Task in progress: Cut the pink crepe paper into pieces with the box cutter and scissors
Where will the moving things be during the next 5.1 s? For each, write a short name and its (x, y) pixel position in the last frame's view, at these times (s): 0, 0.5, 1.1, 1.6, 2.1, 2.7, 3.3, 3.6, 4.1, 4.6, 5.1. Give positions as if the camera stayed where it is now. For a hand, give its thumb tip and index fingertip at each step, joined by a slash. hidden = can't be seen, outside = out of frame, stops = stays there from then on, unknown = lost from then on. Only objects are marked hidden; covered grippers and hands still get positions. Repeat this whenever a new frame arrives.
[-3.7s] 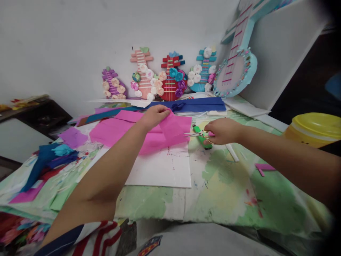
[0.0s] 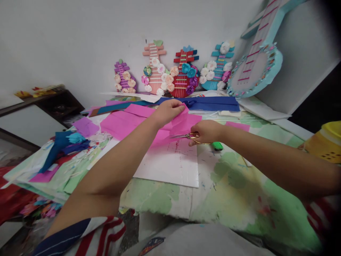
gold-handled scissors: (188, 136) (187, 136) (192, 138) (188, 137) (195, 143) (207, 141) (206, 140) (206, 139) (236, 144) (233, 157) (237, 157)
small pink crepe paper piece: (182, 123) (181, 121) (180, 119) (177, 117) (175, 116) (165, 143) (183, 149) (187, 154) (195, 145) (206, 140) (215, 139)
large pink crepe paper sheet: (133, 122) (131, 123) (130, 123) (130, 123) (150, 132) (150, 128) stops
left hand: (185, 107)/(184, 111) (182, 104)/(181, 108) (180, 104)/(179, 107) (177, 102)/(176, 105) (172, 99)/(171, 103) (148, 127)/(160, 130) (178, 142)/(175, 137) (186, 144)/(186, 140) (203, 143)/(200, 146) (214, 138)/(209, 143) (226, 140)/(221, 142)
right hand: (189, 145)/(195, 138) (187, 145)/(196, 141) (189, 143)/(200, 144) (185, 145)/(196, 143) (194, 152)/(204, 149) (203, 143)/(209, 153) (192, 153)/(193, 145) (197, 154)/(198, 150) (230, 150)/(238, 157) (228, 165)/(237, 170) (230, 165)/(247, 169)

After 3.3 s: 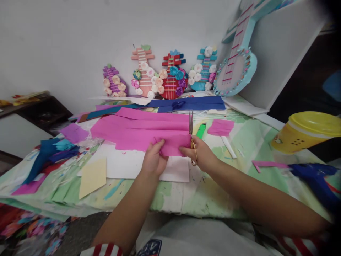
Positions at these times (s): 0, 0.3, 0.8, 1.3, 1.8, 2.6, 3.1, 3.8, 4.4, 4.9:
gold-handled scissors: (192, 137) (192, 136) (219, 138) (217, 150) (221, 150) (234, 148) (233, 146) (216, 137) stops
small pink crepe paper piece: (172, 146) (176, 150) (182, 142) (192, 136) (200, 135) (210, 129) (212, 131) (204, 123) (205, 123) (199, 125)
left hand: (166, 140)/(163, 136) (174, 141)/(174, 138) (189, 139)/(187, 142) (198, 133)/(195, 139) (208, 134)/(205, 137) (222, 129)/(216, 132) (223, 127)/(217, 133) (212, 121)/(204, 128) (210, 116)/(202, 127) (206, 116)/(203, 124)
right hand: (180, 149)/(181, 142) (184, 150)/(186, 146) (213, 143)/(221, 150) (213, 158)/(221, 161) (215, 157)/(229, 160) (226, 154)/(241, 159) (226, 152)/(237, 158) (208, 140)/(216, 146) (207, 142)/(218, 148) (206, 142)/(219, 150)

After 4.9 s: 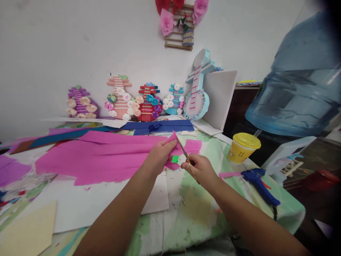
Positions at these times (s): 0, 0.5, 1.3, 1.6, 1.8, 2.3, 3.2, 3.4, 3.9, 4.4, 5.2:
gold-handled scissors: (187, 157) (191, 158) (187, 160) (186, 159) (186, 159) (192, 160) (271, 166) (277, 166) (275, 160) (257, 147) (181, 135)
small pink crepe paper piece: (173, 148) (173, 148) (172, 155) (172, 155) (172, 156) (175, 158) (242, 150) (247, 154) (246, 149) (218, 151) (172, 166)
left hand: (178, 140)/(177, 147) (173, 136)/(175, 147) (178, 142)/(178, 155) (178, 145)/(178, 157) (178, 145)/(178, 157) (185, 145)/(184, 158) (275, 146)/(271, 158) (283, 151)/(278, 162) (284, 146)/(277, 156) (240, 145)/(231, 152) (145, 179)/(146, 177)
right hand: (181, 163)/(191, 168) (186, 164)/(192, 170) (185, 162)/(186, 171) (183, 162)/(184, 170) (184, 162)/(185, 170) (190, 163)/(191, 172) (270, 168)/(266, 177) (279, 169)/(271, 178) (273, 162)/(270, 172) (249, 146)/(245, 153) (175, 145)/(178, 143)

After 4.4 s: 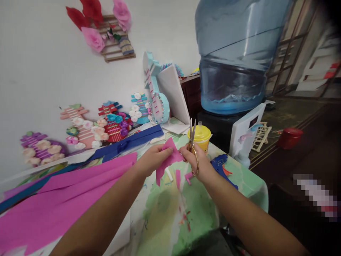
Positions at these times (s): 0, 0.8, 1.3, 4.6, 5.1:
gold-handled scissors: (191, 144) (122, 156) (158, 132) (125, 196) (122, 220)
small pink crepe paper piece: (168, 156) (140, 184) (164, 140) stops
large pink crepe paper sheet: (64, 199) (64, 199) (67, 201) (113, 201) (111, 210)
left hand: (174, 149)/(172, 157) (77, 229)/(86, 221) (103, 209)/(107, 198) outside/(24, 255) outside
right hand: (181, 147)/(185, 153) (118, 170)/(123, 166) (156, 135)/(164, 136) (125, 206)/(134, 196) (120, 239)/(124, 209)

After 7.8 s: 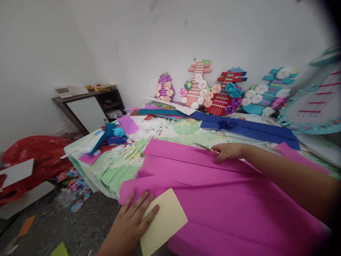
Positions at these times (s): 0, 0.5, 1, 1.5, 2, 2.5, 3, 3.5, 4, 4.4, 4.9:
gold-handled scissors: (212, 150) (213, 141) (236, 170) (285, 173) (287, 172) (307, 183) (331, 196) hidden hidden hidden hidden
large pink crepe paper sheet: (216, 196) (209, 184) (208, 191) (209, 200) (208, 198) (211, 199) (211, 199) (221, 201) (214, 203) (217, 206) (217, 203)
pale yellow card: (164, 221) (177, 211) (174, 217) (164, 216) (166, 215) (170, 212) (161, 217) (159, 213) (109, 231) (134, 223) (138, 218)
left hand: (151, 219)/(159, 207) (167, 209)/(173, 198) (158, 212)/(170, 203) (154, 214)/(164, 201) (155, 213)/(165, 200) (159, 211)/(169, 199) (149, 219)/(158, 206) (149, 221)/(154, 201) (120, 231)/(120, 221) (139, 236)/(138, 216) (143, 229)/(148, 213)
right hand: (216, 162)/(214, 159) (213, 147)/(215, 144) (236, 174)/(242, 177) (284, 180)/(289, 188) (279, 178)/(287, 181) unknown

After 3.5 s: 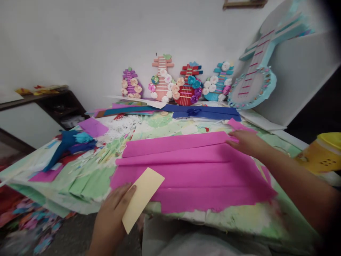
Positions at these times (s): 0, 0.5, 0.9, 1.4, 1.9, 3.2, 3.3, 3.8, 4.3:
large pink crepe paper sheet: (193, 171) (188, 174) (190, 175) (188, 171) (191, 161) (198, 157) (198, 159) (202, 165) (202, 165)
pale yellow card: (142, 198) (91, 233) (119, 216) (121, 208) (99, 202) (150, 141) (151, 145) (130, 152) (122, 164)
left hand: (134, 208)/(135, 189) (104, 228)/(103, 221) (126, 223)/(122, 210) (128, 214)/(131, 202) (107, 204)/(105, 198) (148, 148)/(149, 146) (148, 153)/(149, 151) (133, 162)/(133, 163) (128, 171)/(122, 163)
right hand: (227, 141)/(228, 137) (192, 144)/(193, 142) (193, 153)/(194, 148) (198, 147)/(195, 149) (186, 140)/(185, 127) (195, 146)/(196, 135) (196, 148)/(195, 136) (199, 155)/(195, 138) (174, 199)/(169, 168)

